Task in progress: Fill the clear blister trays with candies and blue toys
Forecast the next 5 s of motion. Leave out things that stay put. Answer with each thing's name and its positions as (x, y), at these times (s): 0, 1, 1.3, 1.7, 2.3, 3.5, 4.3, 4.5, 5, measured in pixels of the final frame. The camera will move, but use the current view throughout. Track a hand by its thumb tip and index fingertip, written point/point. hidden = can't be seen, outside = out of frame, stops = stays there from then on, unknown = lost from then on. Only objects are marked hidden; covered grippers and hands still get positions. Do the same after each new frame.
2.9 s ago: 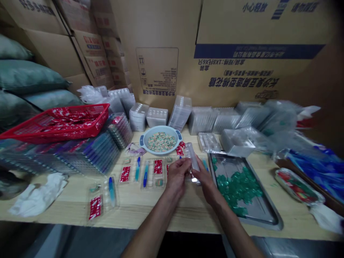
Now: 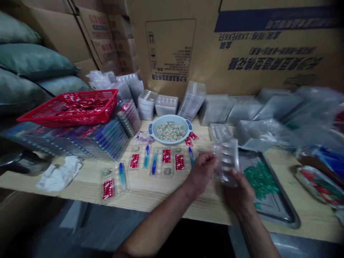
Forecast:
stack of clear blister trays: (226, 161) (219, 160) (210, 155) (202, 158) (202, 164) (193, 166) (219, 162) (231, 165) (199, 167)
left hand: (218, 157)/(216, 160) (224, 163)/(217, 160) (213, 162)/(208, 159) (205, 162)/(202, 161) (202, 160)/(200, 159) (195, 169)/(193, 169) (189, 158)/(188, 159) (180, 157)/(177, 156) (205, 171)/(201, 169)
right hand: (232, 167)/(228, 157) (223, 171)/(222, 153) (210, 170)/(214, 149) (206, 170)/(202, 150) (208, 169)/(202, 157) (196, 181)/(196, 159) (224, 168)/(220, 153) (234, 171)/(234, 153) (202, 185)/(202, 160)

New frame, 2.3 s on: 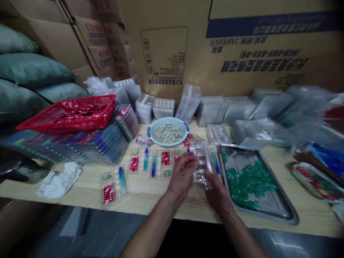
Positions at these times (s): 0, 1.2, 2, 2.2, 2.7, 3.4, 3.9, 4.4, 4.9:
stack of clear blister trays: (200, 165) (191, 167) (217, 162) (228, 164) (197, 167) (217, 150) (220, 130) stops
clear blister tray: hidden hidden hidden hidden hidden (188, 162) (178, 156) (186, 167) (185, 168)
left hand: (199, 160)/(198, 159) (192, 170)/(191, 169) (187, 159)/(186, 160) (179, 159)/(176, 158) (202, 171)/(199, 169) (181, 159)/(180, 157) (170, 153)/(169, 152) (188, 162)/(185, 159) (189, 164)/(188, 165)
right hand: (205, 169)/(200, 158) (194, 181)/(194, 160) (221, 167)/(218, 152) (230, 170)/(231, 153) (201, 185)/(200, 160) (222, 153)/(216, 139) (211, 130)/(220, 123) (189, 162)/(182, 146) (189, 165)/(181, 149)

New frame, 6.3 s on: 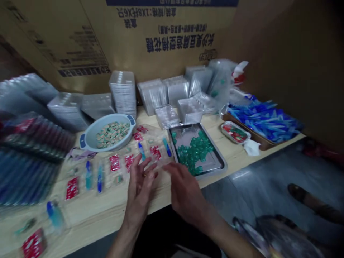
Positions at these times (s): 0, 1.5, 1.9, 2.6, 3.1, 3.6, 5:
clear blister tray: (157, 171) (168, 177) (168, 179) (163, 177) (169, 179) (163, 170) (166, 168)
left hand: (152, 169)/(142, 155) (166, 159)/(170, 165) (165, 161)/(168, 161) (159, 165)/(156, 154) (161, 162)/(158, 155) (156, 161)/(154, 156) (165, 166)/(167, 162)
right hand: (172, 184)/(160, 169) (171, 162)/(164, 152) (169, 161)/(161, 156) (176, 161)/(171, 155) (172, 159)/(168, 154) (192, 154)/(186, 151) (192, 148)/(191, 144)

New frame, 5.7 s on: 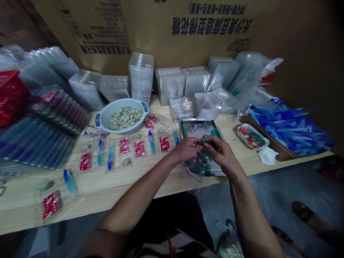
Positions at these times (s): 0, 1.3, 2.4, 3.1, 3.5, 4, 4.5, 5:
clear blister tray: (193, 161) (190, 165) (167, 165) (171, 160) (170, 158) (170, 160) (168, 158) (165, 158)
green candy: (202, 143) (190, 143) (169, 148) (174, 147) (173, 146) (172, 145) (169, 143) (167, 144)
green candy: hidden hidden hidden hidden (202, 135) (179, 149) (175, 148) (172, 149)
left hand: (207, 149)/(209, 147) (185, 143)/(191, 140) (169, 156)/(166, 147) (174, 154)/(171, 146) (172, 153)/(170, 144) (171, 151)/(170, 144) (165, 149)/(167, 143) (164, 149)/(164, 143)
right hand: (202, 145)/(201, 143) (194, 149)/(192, 144) (201, 142)/(195, 138) (210, 137)/(207, 135) (203, 136)/(200, 132) (179, 153)/(182, 153) (177, 149)/(180, 150) (176, 153)/(175, 153)

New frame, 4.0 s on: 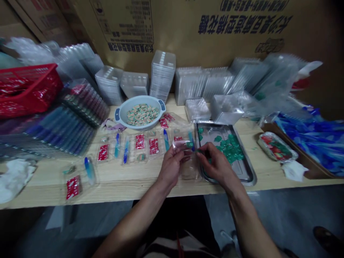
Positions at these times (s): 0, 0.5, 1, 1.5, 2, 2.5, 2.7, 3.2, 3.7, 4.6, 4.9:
clear blister tray: (187, 160) (185, 158) (182, 157) (179, 159) (182, 160) (182, 161) (183, 158) (176, 157) (176, 156) (177, 156) (178, 154)
green candy: (189, 145) (187, 143) (185, 144) (176, 140) (180, 141) (180, 143) (180, 140) (178, 142) (177, 140) stops
green candy: (196, 150) (192, 148) (188, 150) (178, 147) (182, 148) (182, 149) (183, 147) (180, 150) stops
green candy: hidden hidden hidden hidden hidden (212, 140) (199, 150) (185, 156) (187, 154) (184, 155) (182, 156)
left hand: (188, 152)/(186, 144) (184, 148)/(184, 143) (181, 148)/(181, 143) (173, 145)/(171, 140) (177, 145)/(175, 141) (176, 145)/(176, 142) (177, 144)/(175, 140) (174, 147)/(174, 141) (173, 146)/(173, 140) (172, 146)/(174, 143) (177, 148)/(176, 141)
right hand: (196, 154)/(198, 155) (194, 150)/(197, 151) (192, 154)/(191, 154) (202, 148)/(198, 144) (211, 142)/(209, 138) (213, 140)/(213, 137) (202, 150)/(198, 148) (188, 157)/(184, 155) (192, 153)/(190, 154) (186, 156)/(185, 154) (186, 158)/(182, 155)

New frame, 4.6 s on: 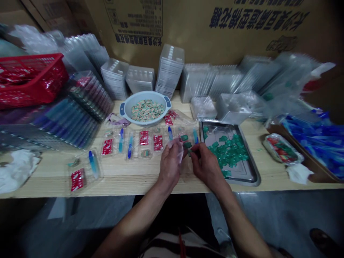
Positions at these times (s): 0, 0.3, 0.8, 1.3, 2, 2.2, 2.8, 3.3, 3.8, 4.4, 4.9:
clear blister tray: (183, 153) (184, 151) (180, 148) (182, 149) (183, 146) (181, 145) (182, 145) (180, 144) (185, 147) (181, 147) (179, 146)
green candy: (184, 138) (185, 136) (180, 135) (179, 132) (181, 131) (180, 129) (181, 130) (172, 128) (178, 129) (175, 130) (174, 130)
green candy: (187, 145) (187, 144) (182, 142) (182, 139) (184, 137) (184, 136) (184, 138) (177, 134) (182, 135) (179, 136) (178, 136)
green candy: (190, 153) (188, 153) (185, 148) (185, 146) (188, 143) (187, 143) (187, 146) (181, 140) (186, 142) (182, 143) (182, 143)
green candy: hidden hidden hidden hidden (196, 148) (192, 149) (191, 152) (185, 146) (190, 149) (187, 149) (186, 149)
green candy: hidden hidden hidden hidden hidden hidden hidden hidden (223, 138) (193, 153) (191, 155)
left hand: (179, 142)/(180, 140) (184, 145)/(182, 139) (186, 149)/(181, 142) (186, 144)/(180, 138) (183, 142)/(182, 137) (182, 142)/(181, 138) (182, 143)/(180, 138) (177, 140)/(174, 135) (182, 140)/(179, 137) (177, 140)/(175, 137) (175, 141)/(175, 137)
right hand: (192, 154)/(191, 152) (192, 155)/(188, 152) (222, 142)/(217, 140) (213, 146)/(212, 145) (200, 152)/(193, 144) (195, 152)/(193, 149) (191, 153)/(190, 152) (225, 141)/(223, 142) (227, 139)/(223, 135) (198, 157)/(194, 153) (196, 158)/(192, 157)

